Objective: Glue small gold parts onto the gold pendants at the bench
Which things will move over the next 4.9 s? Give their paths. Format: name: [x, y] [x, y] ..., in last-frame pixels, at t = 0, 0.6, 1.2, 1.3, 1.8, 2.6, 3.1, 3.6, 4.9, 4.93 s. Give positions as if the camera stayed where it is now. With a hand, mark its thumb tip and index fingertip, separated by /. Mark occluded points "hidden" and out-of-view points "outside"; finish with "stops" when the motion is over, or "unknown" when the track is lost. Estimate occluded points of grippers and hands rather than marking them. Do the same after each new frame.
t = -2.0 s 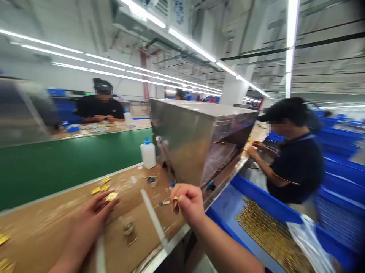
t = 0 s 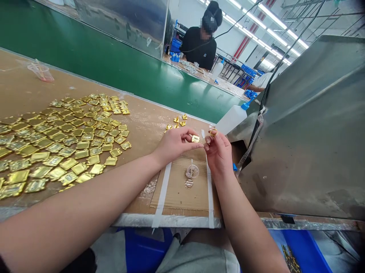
gold rectangular pendant: [196, 139] [196, 146] [196, 147] [196, 147] [200, 150] [203, 144] [204, 143] [202, 142] [201, 151] [201, 151]
small gold ring part: [213, 133] [200, 142] [198, 144] [199, 145] [201, 148] [204, 141] [205, 142] [204, 139] [208, 138] [208, 138]
left hand: [204, 146]/[197, 138] [205, 156]/[199, 148] [205, 158]/[198, 150] [205, 159]/[198, 151] [204, 155]/[198, 152] [208, 147]/[202, 146] [210, 147]/[196, 152] [206, 138]/[196, 148] [204, 158]/[201, 151] [204, 158]/[201, 150]
right hand: [216, 135]/[211, 134] [203, 144]/[198, 147] [201, 147]/[197, 149] [201, 148]/[198, 150] [197, 157]/[195, 151] [201, 145]/[200, 143] [203, 147]/[200, 147] [204, 145]/[203, 139] [206, 142]/[205, 146] [207, 141]/[206, 145]

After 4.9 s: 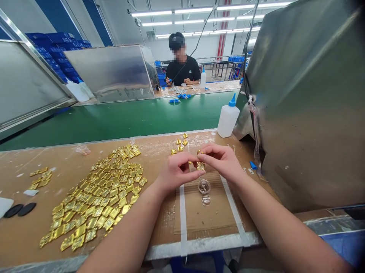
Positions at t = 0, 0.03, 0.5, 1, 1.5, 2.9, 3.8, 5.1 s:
gold rectangular pendant: [200, 166] [200, 166] [196, 160] [196, 159] [196, 159] [197, 165] [197, 160] [198, 161]
small gold ring part: [200, 152] [200, 153] [203, 152] [199, 155] [196, 156] [198, 161] stops
left hand: [205, 172]/[201, 165] [204, 172]/[200, 164] [201, 166]/[196, 160] [202, 165]/[195, 161] [201, 165]/[196, 161] [196, 168]/[199, 169] [196, 161]/[194, 168] [195, 162]/[196, 166]
right hand: [198, 157]/[200, 161] [199, 156]/[201, 159] [204, 153]/[201, 154] [201, 155]/[200, 156] [198, 158]/[198, 158] [199, 168]/[195, 167] [198, 162]/[199, 162] [199, 165]/[202, 162]

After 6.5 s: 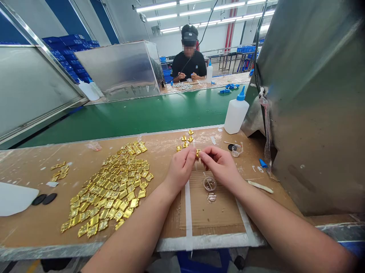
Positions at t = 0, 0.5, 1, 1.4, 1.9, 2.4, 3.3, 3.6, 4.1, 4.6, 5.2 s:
small gold ring part: [198, 152] [200, 148] [199, 151] [199, 152] [198, 154] [199, 153] [199, 160] [200, 162] [204, 150] [204, 152] [194, 158]
left hand: [195, 149]/[194, 164] [192, 146]/[191, 163] [196, 149]/[196, 161] [194, 152]/[194, 164] [194, 156]/[192, 167] [195, 154]/[194, 163] [201, 160]/[202, 162] [202, 162]/[202, 165] [205, 160]/[202, 166] [208, 160]/[205, 151] [189, 148]/[185, 145]
right hand: [198, 152]/[200, 159] [203, 148]/[206, 157] [199, 152]/[203, 160] [198, 153]/[203, 160] [196, 155]/[203, 162] [198, 154]/[203, 161] [207, 158]/[200, 160] [206, 160]/[200, 161] [204, 150]/[204, 156] [203, 151]/[207, 158] [201, 150]/[203, 160]

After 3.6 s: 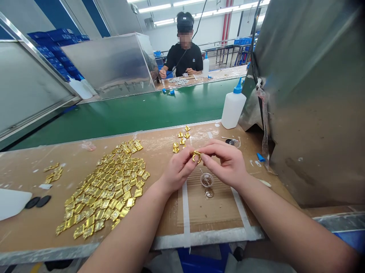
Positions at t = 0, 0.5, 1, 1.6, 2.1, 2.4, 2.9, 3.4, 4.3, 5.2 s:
small gold ring part: [196, 158] [200, 146] [200, 148] [190, 154] stops
left hand: [198, 158]/[199, 161] [200, 156]/[198, 162] [204, 156]/[201, 147] [185, 144]/[181, 142] [169, 141]/[166, 139] [178, 136]/[176, 134] [179, 138]/[178, 137] [168, 133]/[169, 132] [144, 152]/[139, 151] [199, 160]/[201, 149]
right hand: [202, 156]/[195, 157] [200, 146]/[200, 151] [199, 146]/[203, 154] [197, 146]/[200, 156] [195, 165]/[208, 170] [194, 168]/[210, 171] [197, 169]/[211, 172] [197, 170]/[211, 172] [202, 172]/[213, 173] [205, 175]/[216, 175]

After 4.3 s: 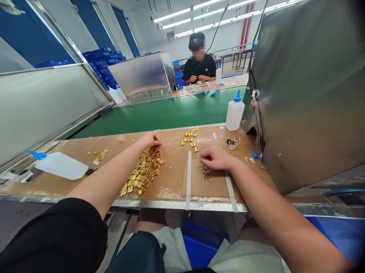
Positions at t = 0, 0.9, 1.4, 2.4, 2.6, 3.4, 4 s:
thin glue stick: hidden [202, 162] [206, 148] [205, 150] [204, 150] [205, 158] hidden
left hand: [161, 145]/[158, 144] [202, 153]/[205, 145] [207, 159]/[207, 155] [206, 160]/[207, 154] [206, 159]/[207, 155] [206, 158]/[206, 153] [205, 154]/[204, 150]
right hand: [204, 161]/[211, 162] [205, 163]/[213, 162] [210, 141]/[218, 148] [207, 144]/[214, 150] [206, 144]/[214, 150] [204, 150]/[214, 154] [199, 161]/[212, 163]

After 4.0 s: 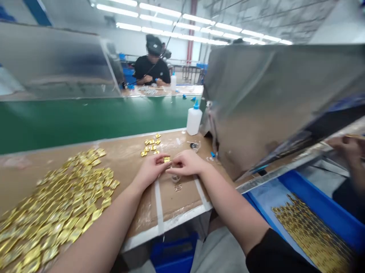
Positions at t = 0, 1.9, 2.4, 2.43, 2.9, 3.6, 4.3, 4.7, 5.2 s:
gold rectangular pendant: [167, 160] [168, 160] [166, 159] [166, 159] [167, 160] [162, 151] stops
small gold ring part: hidden hidden hidden hidden hidden [172, 143] [164, 141] [162, 142] [161, 143]
left hand: [173, 163]/[171, 158] [176, 164]/[170, 158] [175, 162]/[170, 156] [174, 163]/[170, 156] [174, 163]/[171, 157] [167, 153]/[166, 146] [166, 151]/[160, 148] stops

